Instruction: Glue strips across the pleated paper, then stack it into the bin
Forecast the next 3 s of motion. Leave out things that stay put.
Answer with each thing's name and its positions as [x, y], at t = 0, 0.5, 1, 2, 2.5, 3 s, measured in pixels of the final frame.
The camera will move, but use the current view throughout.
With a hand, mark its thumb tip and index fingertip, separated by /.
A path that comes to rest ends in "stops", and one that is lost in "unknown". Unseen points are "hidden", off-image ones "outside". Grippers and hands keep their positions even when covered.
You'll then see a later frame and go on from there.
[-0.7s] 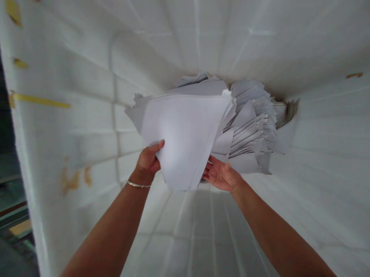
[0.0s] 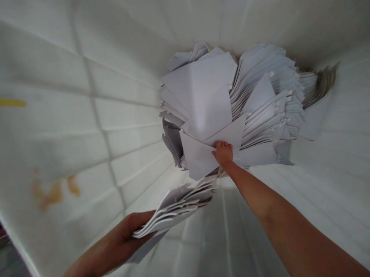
stack of white paper pieces: [175, 210] [184, 200] [196, 200] [194, 196] [226, 253] [211, 235]
white triangular paper piece: [228, 136] [227, 145] [223, 143] [197, 126] [184, 114] [168, 100]
left hand: [157, 234]/[167, 221] [171, 222]/[181, 208] [175, 222]/[189, 210] [169, 228]/[188, 213] [187, 270]/[213, 255] [186, 253]/[205, 235]
right hand: [214, 152]/[216, 147] [237, 151]/[239, 149] [235, 151]/[237, 149] [224, 134]/[219, 117] unknown

